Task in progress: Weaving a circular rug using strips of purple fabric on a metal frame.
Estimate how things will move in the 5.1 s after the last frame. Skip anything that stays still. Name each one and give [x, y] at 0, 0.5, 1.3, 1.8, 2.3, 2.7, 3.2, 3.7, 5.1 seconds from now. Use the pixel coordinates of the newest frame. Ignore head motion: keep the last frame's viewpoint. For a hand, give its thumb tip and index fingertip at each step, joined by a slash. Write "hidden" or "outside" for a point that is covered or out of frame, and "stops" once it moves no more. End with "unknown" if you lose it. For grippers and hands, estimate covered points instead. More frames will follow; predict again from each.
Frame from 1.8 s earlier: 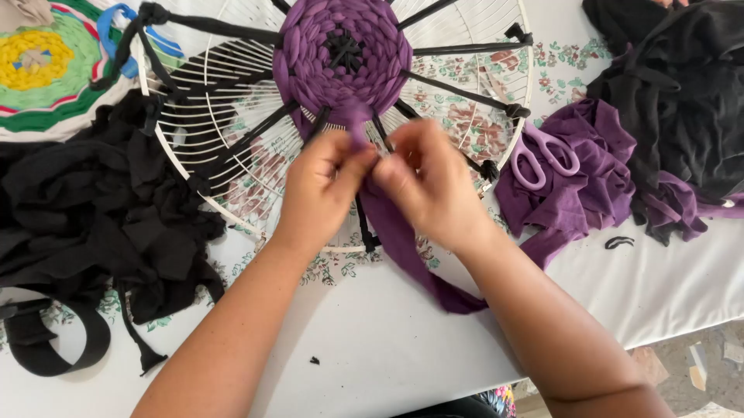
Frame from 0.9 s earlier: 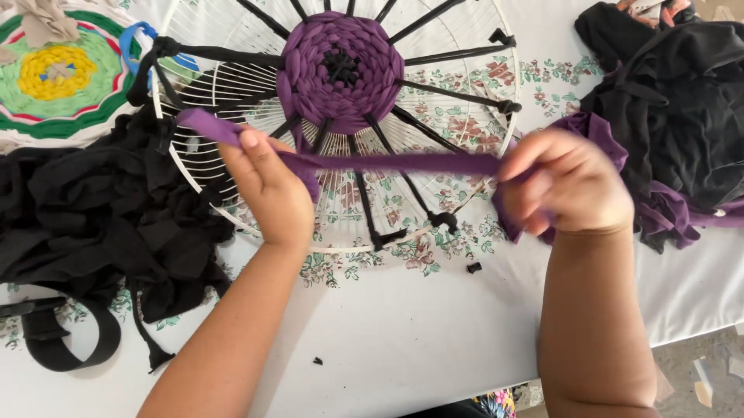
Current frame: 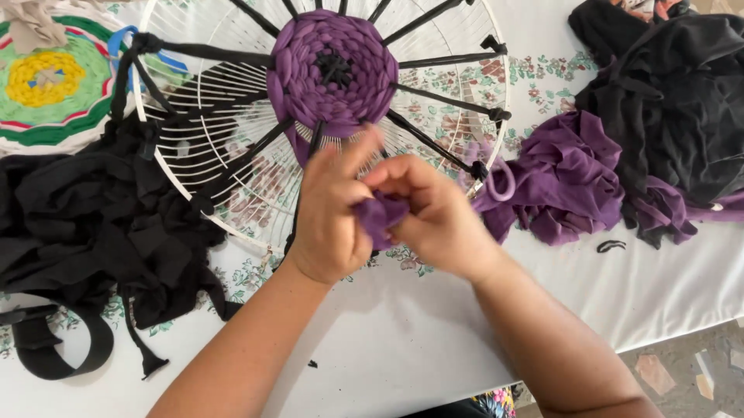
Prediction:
purple fabric strip: [379, 216] [349, 157] [398, 238] [402, 175] [391, 209] [389, 211] [388, 213] [379, 204] [379, 206]
left hand: [358, 185]/[353, 181] [245, 143]/[247, 132] [378, 186]/[375, 171] [342, 144]/[321, 139] [375, 207]/[400, 177] [382, 209]/[397, 198] [385, 209]/[394, 193] [378, 174]/[374, 191] [354, 153]/[363, 140]
right hand: [376, 211]/[368, 186] [533, 136]/[525, 140] [381, 195]/[379, 152] [447, 145]/[404, 124] [409, 181]/[390, 122] [425, 177]/[381, 136] [412, 185]/[378, 140] [398, 170]/[388, 162] [412, 153]/[405, 155]

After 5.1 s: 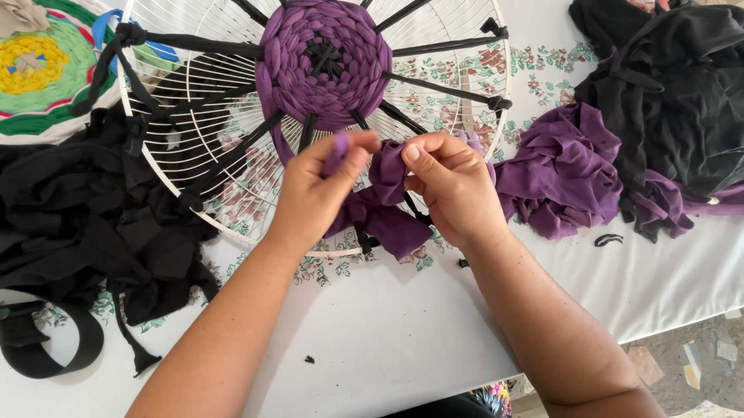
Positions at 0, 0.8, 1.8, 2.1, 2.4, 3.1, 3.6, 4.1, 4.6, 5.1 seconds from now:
purple fabric strip: [381, 203] [378, 194] [389, 209] [392, 208] [374, 201] [332, 181] [333, 183] [348, 179] [340, 186] [349, 184]
lilac-handled scissors: [468, 135] [468, 135] [475, 106] [433, 110] [435, 111] [391, 195] [379, 186] [383, 171] [370, 181] [381, 173]
left hand: [357, 148]/[365, 135] [370, 156]/[374, 150] [401, 187]/[388, 191] [401, 193]/[384, 192] [367, 151]/[364, 146] [286, 109]/[294, 111] [304, 114]/[310, 109] [330, 125]/[332, 128] [314, 117]/[313, 122] [327, 123]/[313, 108]
right hand: [416, 149]/[408, 151] [507, 152]/[510, 151] [421, 182]/[443, 128] [409, 175]/[418, 150] [415, 177]/[415, 158] [412, 252]/[420, 236] [398, 243]/[415, 235] [403, 221]/[412, 225] [391, 243]/[401, 236] [399, 226]/[405, 226]

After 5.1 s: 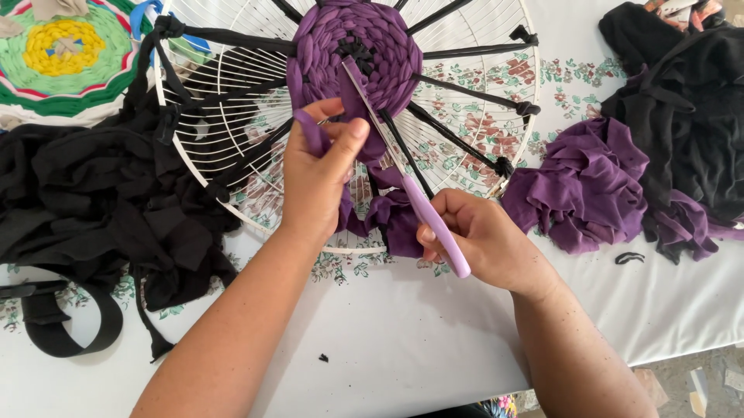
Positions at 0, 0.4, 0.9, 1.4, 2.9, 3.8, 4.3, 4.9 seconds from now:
purple fabric strip: [372, 186] [374, 186] [373, 186] [368, 187] [358, 179] [359, 179] [363, 182] [373, 186]
lilac-handled scissors: [407, 176] [411, 174] [407, 177] [400, 179] [411, 200] [410, 198] [410, 193] [415, 185]
left hand: [355, 124]/[341, 108] [346, 126]/[333, 123] [341, 117]/[341, 126] [334, 103]/[359, 101] [321, 106]/[324, 113] [330, 109]/[335, 107] [331, 111]/[321, 113] [361, 124]/[330, 106]
right hand: [419, 232]/[425, 231] [423, 229]/[427, 229] [421, 230]/[424, 229] [419, 235]/[423, 234] [434, 261]/[439, 250] [434, 256]/[439, 249] [432, 249]/[436, 246] [433, 240]/[437, 238]

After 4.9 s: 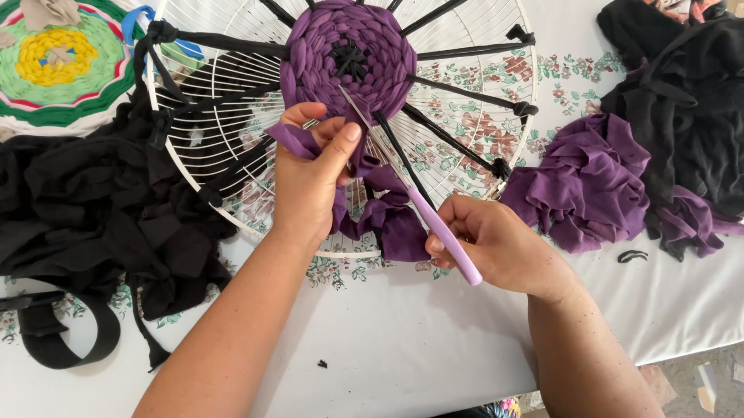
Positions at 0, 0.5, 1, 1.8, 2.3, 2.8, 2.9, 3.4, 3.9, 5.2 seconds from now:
purple fabric strip: [370, 192] [372, 193] [374, 198] [386, 202] [360, 191] [373, 196] [372, 197] [375, 198] [387, 202] [406, 213]
lilac-handled scissors: [412, 189] [414, 188] [432, 175] [463, 128] [413, 188] [411, 187] [410, 185] [423, 175] [554, 126] [529, 144]
left hand: [355, 130]/[325, 112] [345, 127]/[316, 110] [354, 137]/[324, 111] [404, 168]/[403, 159] [332, 110]/[335, 109] [354, 121]/[357, 127] [351, 120]/[358, 123] [352, 123]/[353, 125] [382, 145]/[394, 144] [423, 206]/[400, 170]
right hand: [431, 245]/[435, 242] [435, 242]/[440, 243] [450, 234]/[452, 227] [447, 195]/[462, 181] [416, 265]/[444, 231] [413, 253]/[446, 229] [413, 250]/[444, 232] [430, 236]/[447, 224] [530, 159]/[557, 175] [398, 199]/[404, 179]

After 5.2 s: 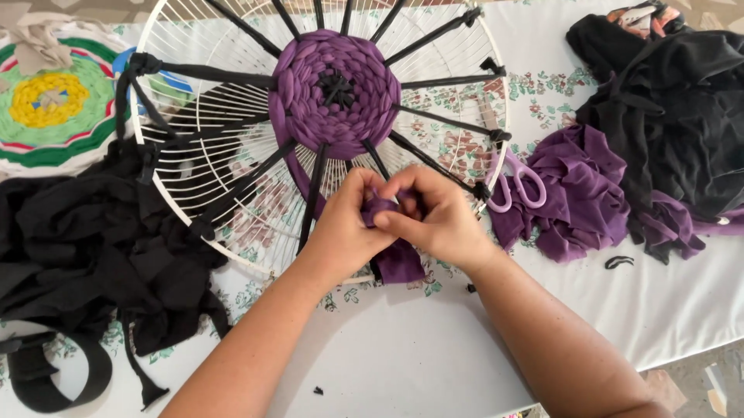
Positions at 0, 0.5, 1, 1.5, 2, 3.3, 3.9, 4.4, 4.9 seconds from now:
purple fabric strip: [389, 232] [386, 229] [383, 232] [384, 228] [387, 229] [385, 229] [372, 216] [373, 200] [389, 213]
left hand: [406, 224]/[382, 192] [388, 195]/[392, 194] [382, 188]/[381, 185] [375, 180]/[374, 187] [381, 185]/[380, 185] [382, 190]/[383, 184] [351, 171]/[355, 177] [336, 166]/[340, 173] [366, 179]/[362, 186]
right hand: [381, 219]/[386, 199] [411, 191]/[410, 188] [399, 181]/[397, 175] [401, 180]/[389, 187] [405, 183]/[396, 180] [406, 179]/[414, 166] [458, 153]/[450, 155] [466, 144]/[460, 156] [388, 197]/[394, 157]

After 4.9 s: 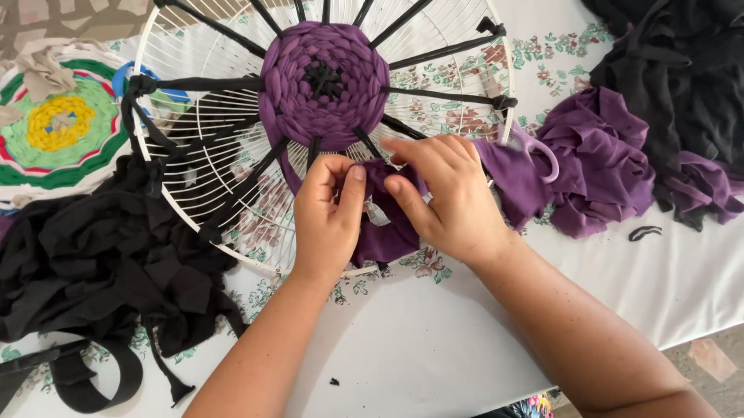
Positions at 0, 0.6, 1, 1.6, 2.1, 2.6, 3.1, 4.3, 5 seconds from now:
purple fabric strip: [389, 203] [380, 155] [384, 193] [386, 172] [421, 172] [442, 160] [399, 166] [453, 202] [414, 193]
left hand: [364, 169]/[361, 177] [323, 159]/[330, 166] [354, 168]/[355, 175] [364, 170]/[363, 176] [369, 170]/[366, 174] [349, 166]/[350, 167] [389, 180]/[379, 158] [397, 198]/[395, 191] [404, 212]/[401, 172]
right hand: [386, 187]/[387, 145] [443, 144]/[450, 140] [407, 171]/[414, 131] [407, 172]/[412, 109] [437, 131]/[442, 88] [472, 118]/[458, 120] [413, 161]/[410, 159] [486, 228]/[460, 163] [448, 180]/[428, 165]

